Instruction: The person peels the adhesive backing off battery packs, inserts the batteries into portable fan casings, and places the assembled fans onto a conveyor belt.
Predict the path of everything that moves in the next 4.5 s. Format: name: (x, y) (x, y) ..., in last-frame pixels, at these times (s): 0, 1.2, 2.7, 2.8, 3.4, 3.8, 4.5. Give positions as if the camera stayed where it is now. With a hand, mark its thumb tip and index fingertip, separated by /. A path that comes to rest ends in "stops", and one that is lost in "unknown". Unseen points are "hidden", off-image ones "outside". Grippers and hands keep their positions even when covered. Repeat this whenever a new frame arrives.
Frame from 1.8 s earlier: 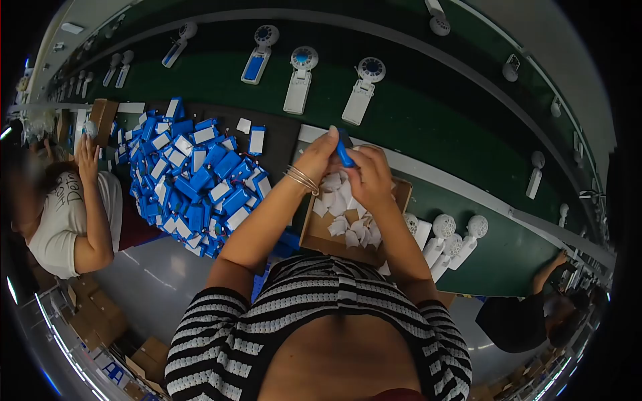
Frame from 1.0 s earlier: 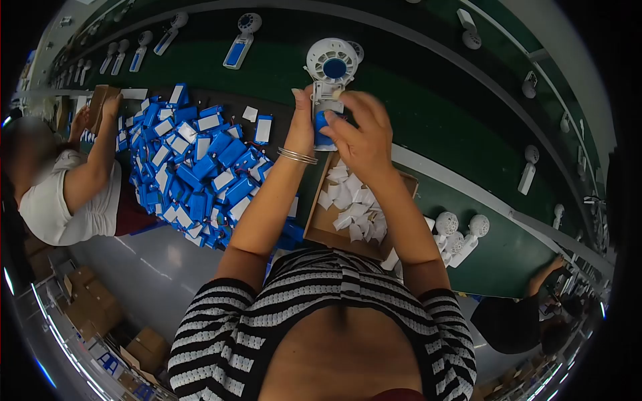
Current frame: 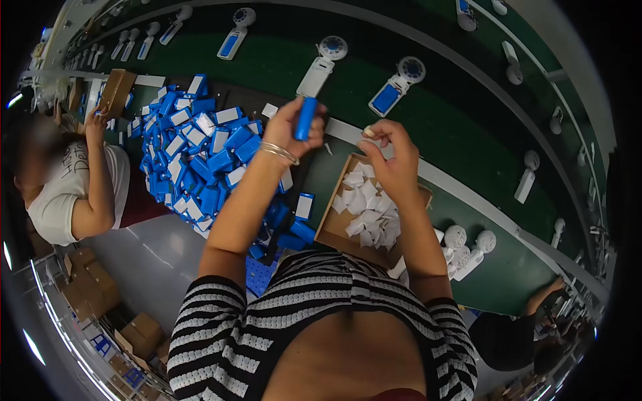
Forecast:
white portable fan: (321, 66) (279, 51) (401, 80) (397, 76) stops
blue battery pack: (305, 118) (404, 175) (391, 92) stops
blue battery pack: (282, 128) (282, 128) (296, 124) (318, 132) (366, 170) (398, 179) (451, 194)
left hand: (299, 93)/(317, 111) (286, 65)/(259, 51) (307, 128)/(294, 112) (329, 121)/(326, 119) (362, 137)/(378, 165) (394, 167)/(385, 179) (439, 118)/(418, 114)
right hand: (363, 143)/(373, 130) (413, 181)/(431, 170) (404, 96)/(414, 84) (382, 126)/(394, 112) (380, 210)/(384, 213) (402, 187)/(408, 183) (448, 206)/(460, 197)

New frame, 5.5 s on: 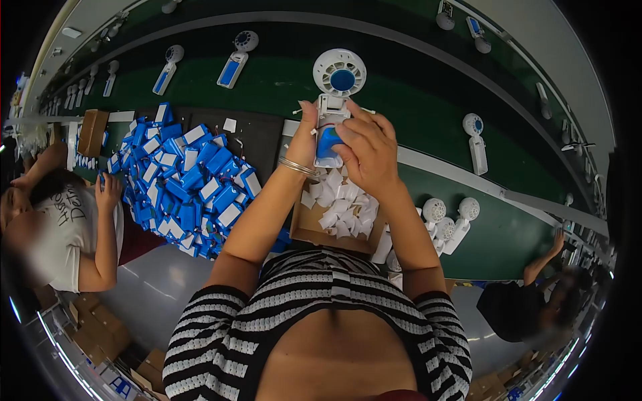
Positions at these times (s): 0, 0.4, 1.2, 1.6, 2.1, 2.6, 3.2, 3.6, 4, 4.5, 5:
white portable fan: (336, 105) (332, 109) (321, 76) stops
white portable fan: (475, 143) (475, 143) (475, 143) (475, 143) (475, 143) (475, 143) (430, 133) (369, 127) (358, 115) (263, 68) (162, 83)
blue battery pack: (329, 142) (327, 144) (313, 90) stops
blue battery pack: hidden hidden (161, 130) (191, 149) (313, 153) (460, 178) (470, 176) (369, 164) (344, 166) (259, 90) (160, 114)
left hand: (302, 99)/(343, 99) (291, 104)/(341, 98) (226, 137)/(219, 127) (237, 117)/(269, 127) (293, 119)/(323, 143) (411, 141)/(380, 118) (396, 106)/(396, 110) (322, 96)/(358, 108) (357, 144)/(360, 106) (287, 85)/(269, 66) (251, 146)/(245, 133)
right hand: (338, 148)/(338, 135) (332, 143)/(333, 124) (346, 112)/(350, 100) (296, 150)/(299, 136) (334, 197)/(329, 189) (436, 181)/(452, 172) (413, 162)/(420, 151) (351, 159)/(353, 140) (340, 159)/(363, 126) unknown

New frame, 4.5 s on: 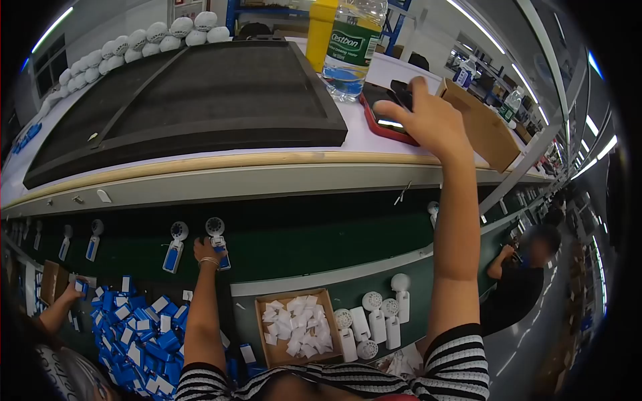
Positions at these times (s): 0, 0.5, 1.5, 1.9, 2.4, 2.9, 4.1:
smartphone in red case: (389, 115) (406, 118) (434, 123) (438, 124) (417, 136) (378, 140) hidden
left hand: (225, 255)/(208, 241) (217, 304)/(208, 296) (263, 301)/(256, 287) (291, 304)/(287, 290) (267, 326)/(260, 315) (248, 336)/(240, 324) (284, 303)/(300, 318)
right hand: (386, 99)/(419, 92) (409, 127)/(399, 93) (452, 158)/(471, 120) (451, 159)/(475, 119) (454, 156)/(440, 105) (400, 157)/(392, 127) (299, 304)/(301, 295)

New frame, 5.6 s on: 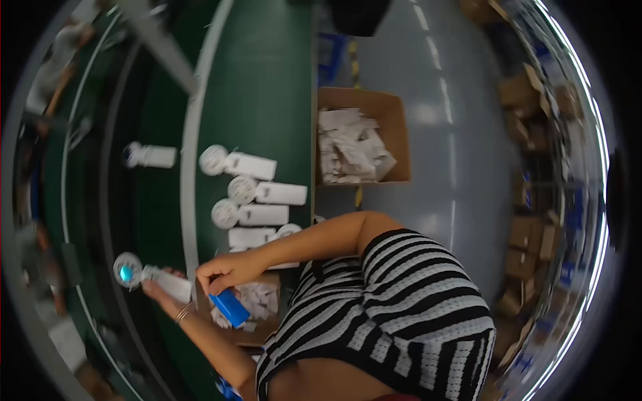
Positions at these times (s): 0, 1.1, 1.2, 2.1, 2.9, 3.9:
white portable fan: (150, 278) (159, 300) (150, 287) outside stops
white portable fan: (148, 155) (148, 155) (148, 155) (148, 155) (148, 155) (175, 324)
blue battery pack: (230, 307) (171, 317) (160, 302) outside stops
blue battery pack: hidden hidden hidden (205, 380) (191, 349) (183, 371)
left hand: (144, 282)/(150, 272) (204, 383)/(190, 384) (215, 385)/(201, 384) (193, 365)/(210, 351) (202, 332)/(192, 341) (170, 375)/(164, 347)
right hand: (212, 295)/(212, 294) (165, 316)/(149, 307) (156, 298)/(144, 294) (199, 359)/(190, 365) (196, 320)/(183, 323) (181, 352)/(170, 358)

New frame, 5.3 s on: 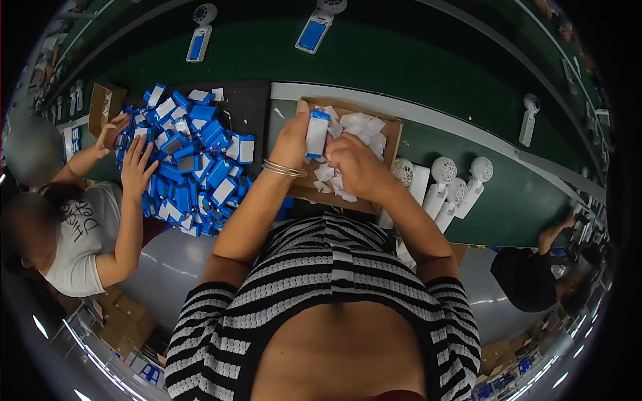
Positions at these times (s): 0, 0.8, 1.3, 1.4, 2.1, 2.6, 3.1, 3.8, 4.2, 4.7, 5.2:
white portable fan: (397, 188) (397, 188) (397, 188) (399, 193) (351, 117) (330, 113) (325, 116) (325, 83) (209, 33) stops
white portable fan: (529, 119) (529, 119) (529, 119) (529, 119) (529, 119) (529, 119) (529, 119) (529, 119) (529, 119) (529, 119) (407, 57)
blue battery pack: (317, 134) (307, 109) (510, 200) (510, 211) (350, 164) (332, 159) (327, 154) (319, 116) (207, 47) stops
blue battery pack: hidden hidden hidden hidden hidden hidden hidden (221, 114) (244, 98) (460, 132) (417, 86)
left hand: (301, 104)/(326, 125) (316, 111)/(314, 116) (404, 201)/(397, 165) (408, 198)/(404, 167) (346, 77)/(346, 46) (308, 84)/(332, 47) (295, 87)/(326, 45) (309, 85)/(302, 53) (244, 113)/(238, 91) (410, 73)/(385, 53) (388, 35)/(410, 53)
right hand: (335, 171)/(334, 163) (357, 166)/(353, 154) (496, 196)/(507, 192) (498, 205)/(507, 200) (361, 172)/(370, 159) (338, 166)/(337, 157) (325, 150)/(331, 140) (331, 102)/(355, 62) (359, 36)/(375, 24) (467, 131)/(465, 116) (401, 86)/(417, 60)

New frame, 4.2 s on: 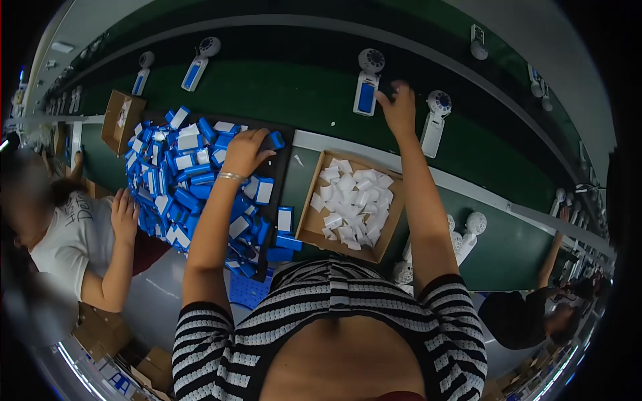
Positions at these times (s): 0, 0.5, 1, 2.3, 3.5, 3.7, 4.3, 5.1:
white portable fan: (434, 123) (434, 123) (419, 125) (356, 95) stops
white portable fan: (419, 248) (419, 248) (419, 248) (419, 248) (419, 248) (419, 248) (427, 234) (440, 210)
blue battery pack: (271, 141) (462, 193) (436, 157) (352, 110) stops
blue battery pack: hidden hidden hidden (234, 138) (334, 192) (355, 204) (427, 220) (469, 283)
left hand: (267, 154)/(265, 132) (422, 136)/(401, 115) (412, 106)/(426, 121) (235, 133)/(232, 124) (363, 173)/(358, 187) (350, 165)/(353, 186) (416, 240)/(434, 218) (431, 217)/(431, 215)
right hand: (380, 96)/(396, 86) (466, 191)/(465, 177) (417, 153)/(434, 132) (393, 133)/(397, 123) (374, 193)/(378, 190) (366, 208)/(369, 204) (423, 223)/(431, 212) (470, 294)/(486, 280)

